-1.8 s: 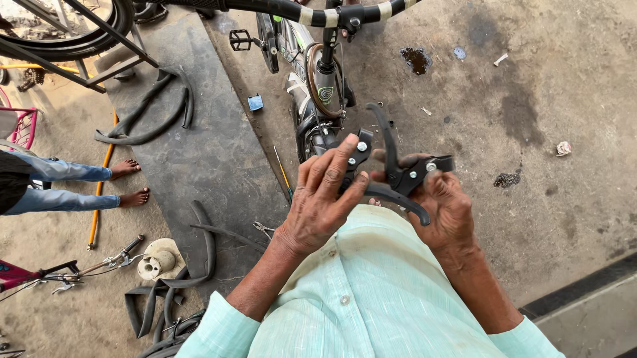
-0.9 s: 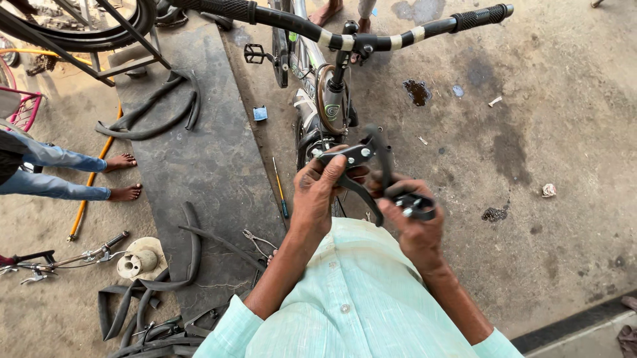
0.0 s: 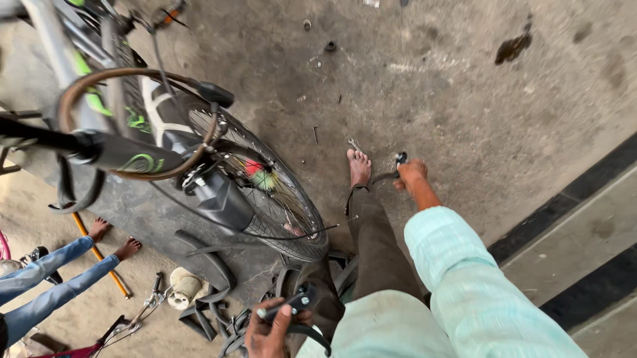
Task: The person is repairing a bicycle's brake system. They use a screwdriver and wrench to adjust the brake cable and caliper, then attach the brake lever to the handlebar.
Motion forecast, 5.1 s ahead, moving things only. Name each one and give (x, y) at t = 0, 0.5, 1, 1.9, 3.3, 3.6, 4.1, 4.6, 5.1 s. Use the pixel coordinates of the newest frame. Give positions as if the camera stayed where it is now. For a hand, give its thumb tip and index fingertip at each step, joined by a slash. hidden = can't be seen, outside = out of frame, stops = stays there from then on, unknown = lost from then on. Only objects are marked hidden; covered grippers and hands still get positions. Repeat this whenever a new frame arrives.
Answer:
black brake lever: (292, 308) (302, 284) outside outside (309, 293) (345, 294) (348, 289) (351, 285) (343, 294)
black brake lever: (397, 167) (387, 141) stops
left hand: (286, 306)/(280, 301) (290, 288)/(287, 279) outside/(204, 328) outside (315, 301)/(315, 280) (353, 297)/(349, 287) (370, 302)/(367, 296) (354, 284)/(350, 278) (342, 288)/(342, 280)
right hand: (399, 164)/(401, 169) (349, 212)/(339, 207) (243, 355)/(235, 333) outside (428, 229)/(425, 222) (379, 175)/(379, 172) (361, 143)/(360, 139) (361, 245)/(359, 241) (282, 177)/(286, 164)

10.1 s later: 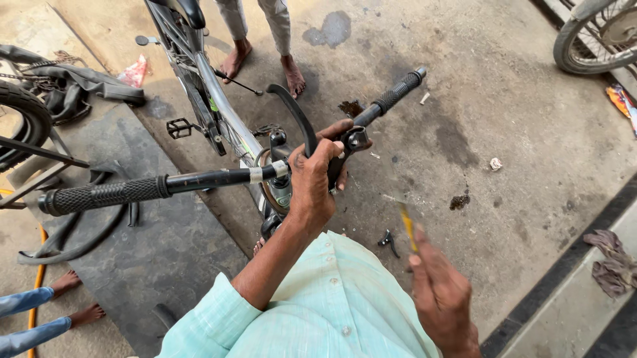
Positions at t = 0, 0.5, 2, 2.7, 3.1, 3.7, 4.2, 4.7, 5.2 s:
black brake lever: (340, 154) (342, 154) (370, 202) (362, 226) stops
long yellow screwdriver with teal handle: (409, 227) (413, 225) (479, 210) (461, 202) (458, 207) (451, 198) (448, 196) (449, 196) (446, 192)
left hand: (336, 142)/(351, 118) (332, 139)/(342, 117) (370, 182)/(384, 172) (367, 198)/(361, 219) (370, 202)/(366, 203) (364, 199)/(358, 220) (364, 200)/(360, 222) (363, 203)/(354, 218) (363, 205)/(357, 212)
right hand: (416, 257)/(421, 227) (415, 249)/(415, 222) (402, 208)/(403, 179) (391, 220)/(383, 195) (394, 213)/(386, 200) (390, 207)/(380, 199) stops

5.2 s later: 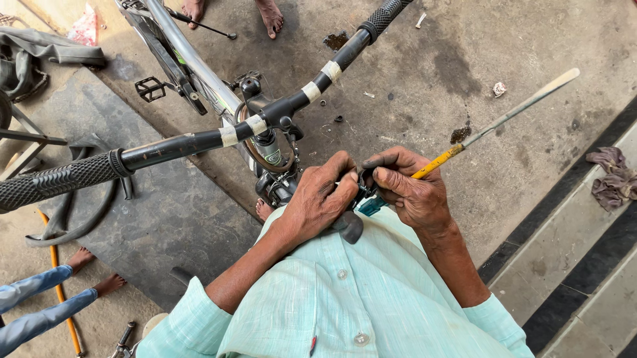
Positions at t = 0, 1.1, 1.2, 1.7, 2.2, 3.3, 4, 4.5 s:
black brake lever: (356, 199) (355, 206) (353, 207) (353, 204) (351, 201) (345, 192) (351, 177) (358, 154)
long yellow screwdriver with teal handle: (448, 154) (442, 167) (438, 168) (432, 167) (423, 162) (413, 148) (417, 130) (442, 120)
left hand: (354, 175)/(348, 181) (355, 185)/(343, 190) (354, 180)/(340, 193) (356, 180)/(348, 188) (349, 181)/(340, 192) (346, 169)/(345, 175) (361, 212)/(351, 159) (350, 140)/(368, 143)
right hand: (383, 169)/(374, 165) (378, 179)/(371, 172) (376, 179)/(370, 172) (374, 177)/(368, 171) (367, 178)/(361, 173) (366, 166)/(362, 164) (370, 153)/(369, 152) (400, 135)/(393, 142)

